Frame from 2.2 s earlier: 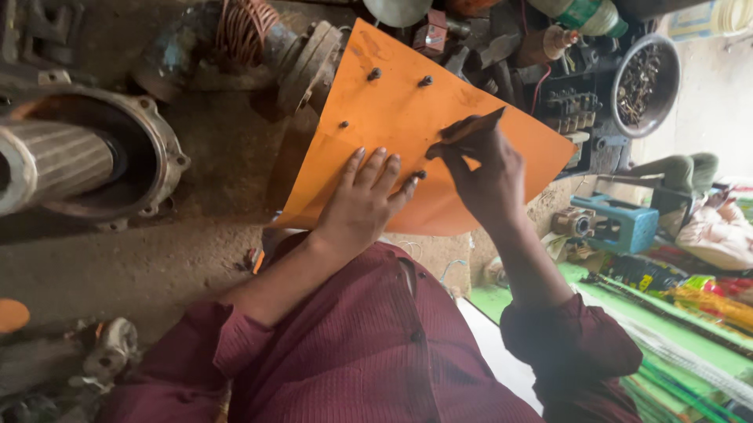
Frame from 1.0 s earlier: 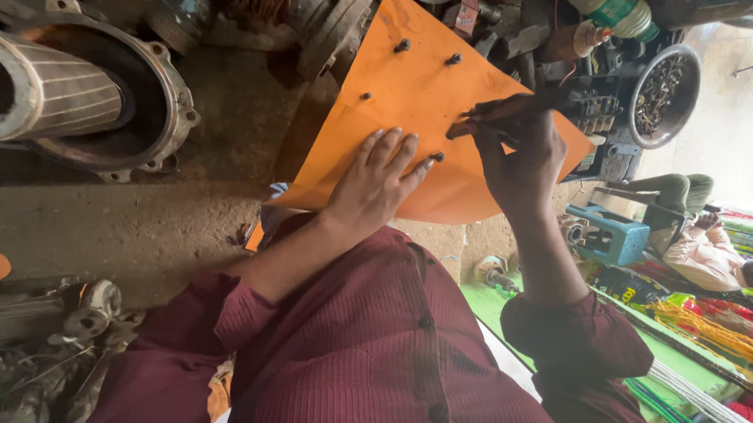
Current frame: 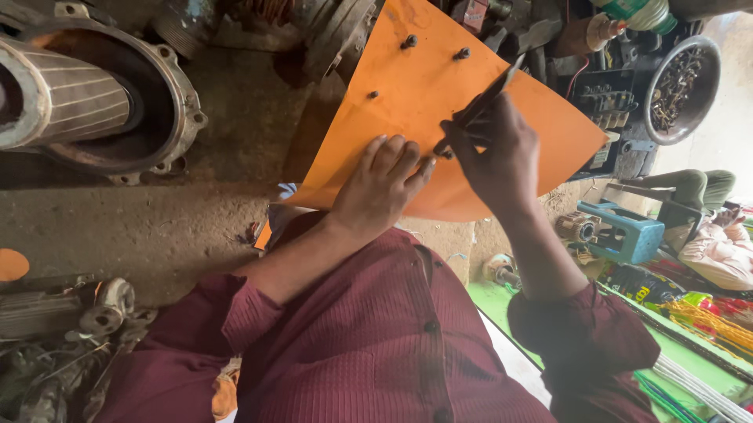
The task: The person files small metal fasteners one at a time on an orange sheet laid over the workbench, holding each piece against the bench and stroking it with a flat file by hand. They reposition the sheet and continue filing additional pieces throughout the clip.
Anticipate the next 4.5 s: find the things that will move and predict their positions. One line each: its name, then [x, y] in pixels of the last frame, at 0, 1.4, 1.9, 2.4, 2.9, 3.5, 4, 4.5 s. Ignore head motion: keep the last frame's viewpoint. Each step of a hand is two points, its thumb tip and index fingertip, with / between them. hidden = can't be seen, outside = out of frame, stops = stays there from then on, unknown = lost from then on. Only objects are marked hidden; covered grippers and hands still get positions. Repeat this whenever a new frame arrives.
flat dark metal file: [480, 106] [557, 92] [526, 78] [513, 73] [502, 77] [496, 56] [494, 61] [484, 71]
left hand: [408, 183]/[427, 156] [407, 143]/[417, 125] [395, 82]/[393, 57] stops
right hand: [458, 124]/[479, 112] [511, 88]/[517, 79] [489, 81]/[494, 74] [486, 72]/[484, 64] [477, 73]/[473, 61] [470, 53]/[467, 42] [475, 58]/[470, 44] [471, 64]/[472, 49]

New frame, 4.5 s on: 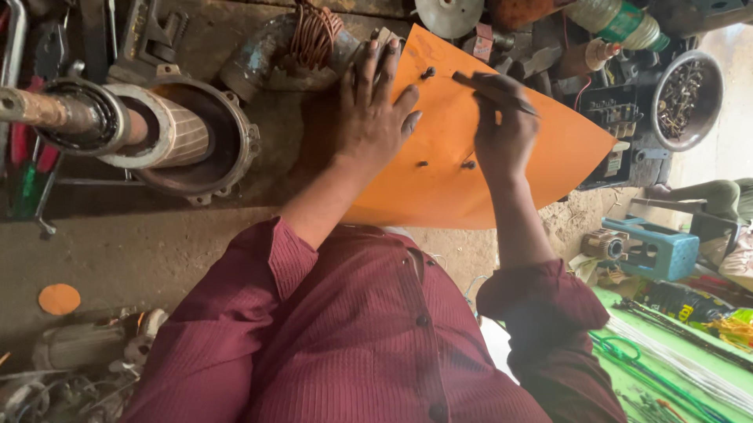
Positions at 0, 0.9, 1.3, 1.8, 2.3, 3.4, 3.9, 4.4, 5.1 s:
flat dark metal file: [495, 94] [505, 83] [548, 90] [512, 95] [479, 92] [488, 105] [471, 104] [487, 104] [495, 102]
left hand: [419, 112]/[409, 87] [418, 116]/[411, 92] [415, 125]/[410, 89] [406, 124]/[391, 112] [405, 123]/[392, 110] [408, 124]/[393, 110] [400, 122]/[388, 106] [400, 125]/[389, 97] [398, 136]/[389, 82]
right hand: [483, 89]/[483, 76] [485, 86]/[484, 73] [520, 77]/[546, 57] [489, 93]/[510, 81] [471, 90]/[491, 81] [465, 96]/[479, 91] [461, 105]/[476, 92] [465, 99]/[480, 87] [466, 106]/[474, 94]

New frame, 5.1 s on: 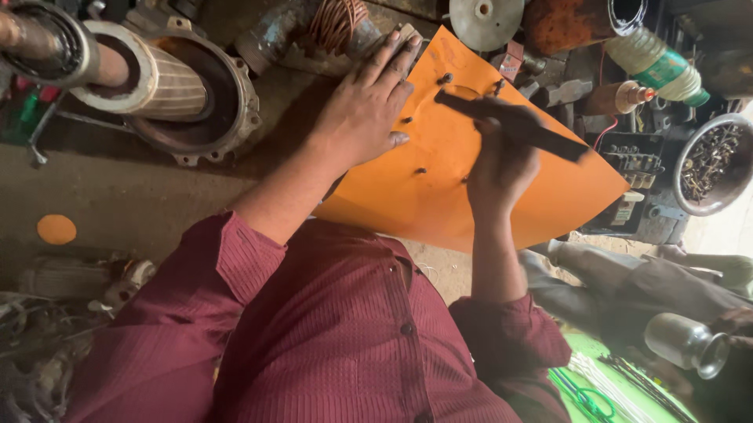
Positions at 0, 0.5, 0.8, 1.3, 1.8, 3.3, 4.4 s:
flat dark metal file: [509, 123] [500, 117] [510, 118] [505, 126] [483, 115] [513, 120] [515, 120]
right hand: [479, 122]/[489, 111] [476, 115]/[486, 106] [477, 117]/[490, 104] [498, 123]/[507, 112] [479, 108]/[484, 100] [483, 117]/[486, 111] [480, 116]/[484, 110]

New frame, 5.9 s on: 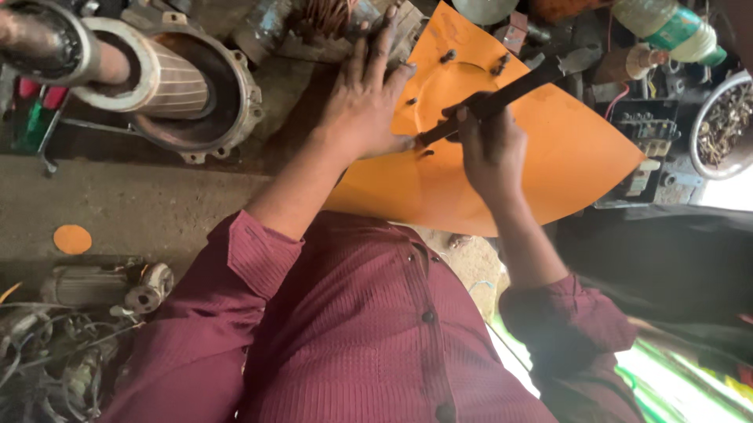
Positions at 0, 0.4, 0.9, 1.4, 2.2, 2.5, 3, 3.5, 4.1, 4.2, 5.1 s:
flat dark metal file: [489, 105] [535, 101] [535, 107] [492, 116] [527, 98] [505, 111] [534, 97] [544, 94] [503, 114] [518, 99] [526, 112]
left hand: [411, 143]/[410, 66] [411, 144]/[409, 66] [414, 149]/[416, 107] [410, 175]/[419, 158] [416, 178]/[428, 162] [418, 176]/[427, 161] [416, 178]/[427, 161] [417, 179]/[428, 162] [439, 184]/[462, 164] stops
right hand: [481, 106]/[483, 99] [484, 109]/[483, 100] [508, 112]/[505, 103] [488, 121]/[485, 114] [505, 117]/[497, 111] [502, 124]/[496, 116] [506, 122]/[498, 118] [522, 113]/[530, 92] [486, 119]/[517, 109] [491, 113]/[521, 103] [508, 117]/[522, 97]

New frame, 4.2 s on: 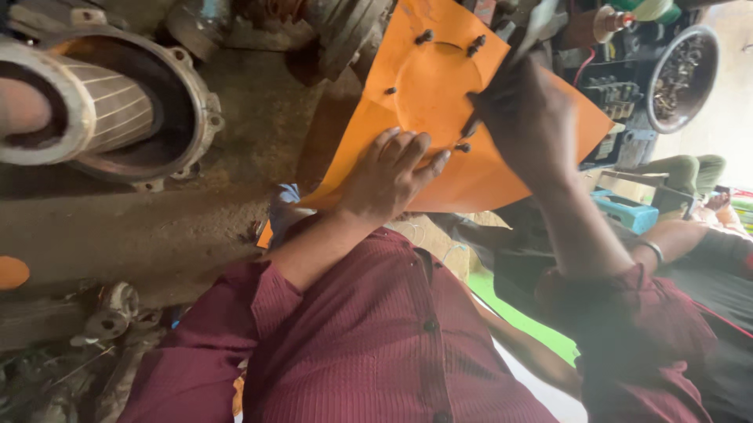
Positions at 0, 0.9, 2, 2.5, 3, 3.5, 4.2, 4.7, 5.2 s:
flat dark metal file: [499, 80] [507, 92] [514, 91] [533, 81] [573, 104] [544, 111] [526, 80] [518, 80] [499, 79]
left hand: [420, 174]/[443, 150] [418, 171]/[444, 149] [419, 169]/[444, 147] [412, 168]/[443, 146] [442, 155]/[441, 132] [477, 9]/[480, 7] [474, 16]/outside [478, 13]/outside [477, 12]/outside
right hand: [471, 96]/[503, 83] [488, 98]/[502, 77] [493, 105]/[512, 88] [494, 93]/[498, 81] [535, 98]/[553, 88] [522, 107]/[533, 98] [494, 69]/[501, 59] [493, 74]/[494, 67] [488, 82]/[490, 65]

